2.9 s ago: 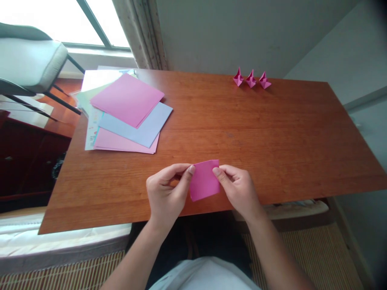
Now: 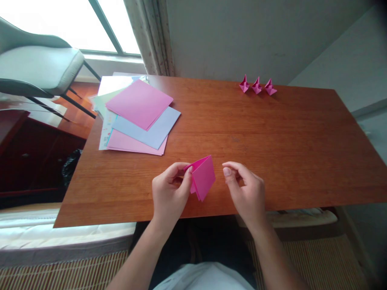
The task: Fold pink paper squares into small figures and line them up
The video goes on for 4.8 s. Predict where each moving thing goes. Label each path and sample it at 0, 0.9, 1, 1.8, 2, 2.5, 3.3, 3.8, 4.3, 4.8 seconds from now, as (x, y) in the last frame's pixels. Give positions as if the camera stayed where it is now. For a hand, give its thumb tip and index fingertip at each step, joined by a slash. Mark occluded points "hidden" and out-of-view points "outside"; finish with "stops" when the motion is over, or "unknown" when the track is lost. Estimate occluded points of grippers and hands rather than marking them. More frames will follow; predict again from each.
pink origami paper: (203, 177) (211, 168) (211, 168) (210, 169) (211, 170) (209, 171) (210, 170) (209, 170) (209, 170) (208, 167)
left hand: (195, 170)/(195, 171) (194, 163)/(198, 155) (197, 167)/(202, 160) (199, 168)/(204, 161) (199, 168)/(203, 162) (199, 168)/(206, 159) (199, 168)/(205, 159) (199, 168)/(205, 159) (198, 168)/(204, 157) (201, 181)/(208, 175)
right hand: (224, 171)/(222, 169) (225, 160)/(224, 162) (226, 160)/(224, 162) (227, 171)/(214, 164) (227, 175)/(213, 172) (224, 181)/(212, 179) stops

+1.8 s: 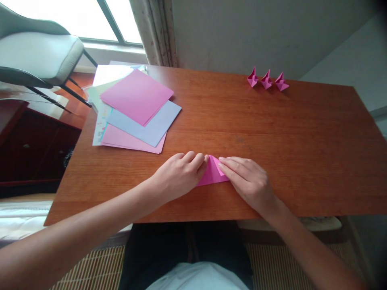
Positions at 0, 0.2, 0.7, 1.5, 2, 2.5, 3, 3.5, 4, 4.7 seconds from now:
left hand: (199, 168)/(204, 162) (199, 169)/(204, 162) (199, 169)/(206, 159) (199, 169)/(205, 159) (199, 169)/(205, 158) (198, 168)/(204, 157) (200, 182)/(209, 176) (203, 186)/(211, 179) (201, 187)/(211, 178) (200, 186)/(212, 176)
right hand: (229, 174)/(215, 166) (228, 177)/(213, 174) (225, 184)/(212, 182) (223, 183)/(215, 181) (223, 183)/(215, 181) (223, 184)/(214, 183) (223, 184)/(215, 183) (226, 183)/(217, 179) (226, 168)/(221, 161) (213, 158)/(216, 160)

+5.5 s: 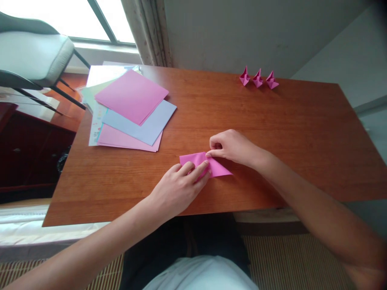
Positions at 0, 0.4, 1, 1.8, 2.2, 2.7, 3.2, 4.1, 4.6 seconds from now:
pink origami paper: (206, 165) (205, 165) (203, 164) (203, 166) (215, 161) (213, 172) (209, 169) stops
left hand: (197, 182)/(209, 172) (197, 181)/(209, 172) (199, 177)/(208, 170) (199, 179)/(204, 171) (205, 176)/(210, 176) (200, 172)/(207, 159) (195, 173)/(203, 161) (196, 173)/(202, 157) (196, 173)/(203, 157)
right hand: (208, 153)/(217, 154) (232, 170)/(241, 170) (213, 169)/(209, 166) (214, 174)/(212, 174) (209, 194)/(206, 178) (231, 164)/(231, 154) (225, 157)/(218, 155) (222, 166)/(216, 164) (220, 179)/(211, 175)

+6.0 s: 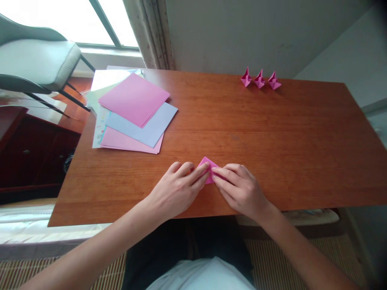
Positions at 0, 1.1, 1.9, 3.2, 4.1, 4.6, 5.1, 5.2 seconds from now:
left hand: (200, 185)/(208, 175) (196, 186)/(208, 176) (196, 184)/(209, 174) (197, 184)/(209, 175) (196, 184)/(210, 175) (198, 183)/(210, 174) (201, 185)/(210, 167) (203, 186)/(210, 164)
right hand: (220, 183)/(210, 177) (205, 154)/(211, 156) (211, 160)/(215, 161) (209, 158)/(215, 157) (231, 173)/(237, 173) (233, 175)/(237, 175) (232, 176)/(231, 176) (233, 175)/(231, 175)

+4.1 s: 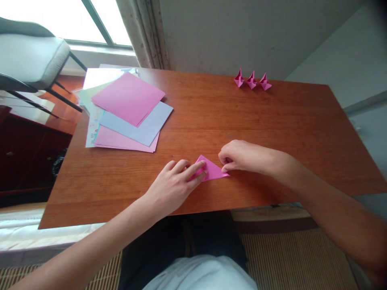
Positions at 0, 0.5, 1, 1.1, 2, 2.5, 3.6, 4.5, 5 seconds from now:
pink origami paper: (206, 169) (205, 170) (205, 170) (204, 171) (206, 168) (207, 164) (205, 159) (205, 162) (211, 157)
left hand: (193, 182)/(206, 173) (195, 181)/(205, 171) (197, 182)/(206, 164) (200, 184)/(205, 162) (203, 178)/(208, 159) (203, 172)/(206, 157) (202, 168)/(204, 154) (201, 169)/(203, 151) (209, 170)/(212, 150)
right hand: (226, 170)/(231, 170) (228, 172)/(232, 172) (227, 173)/(226, 173) (228, 172)/(226, 172) (232, 166)/(227, 166) (232, 166)/(227, 166) (233, 167)/(227, 166) (213, 168)/(207, 160) (221, 165)/(214, 159)

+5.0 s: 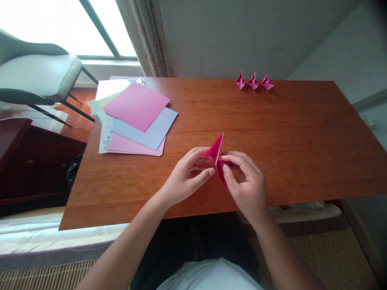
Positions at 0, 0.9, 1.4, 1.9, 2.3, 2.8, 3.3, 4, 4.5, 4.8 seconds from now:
right hand: (226, 166)/(220, 161) (218, 167)/(212, 161) (221, 165)/(218, 158) (214, 166)/(212, 158) (214, 166)/(212, 158) (218, 163)/(214, 156) (222, 162)/(220, 154) (223, 163)/(221, 150) (219, 163)/(219, 150) (218, 163)/(219, 150)

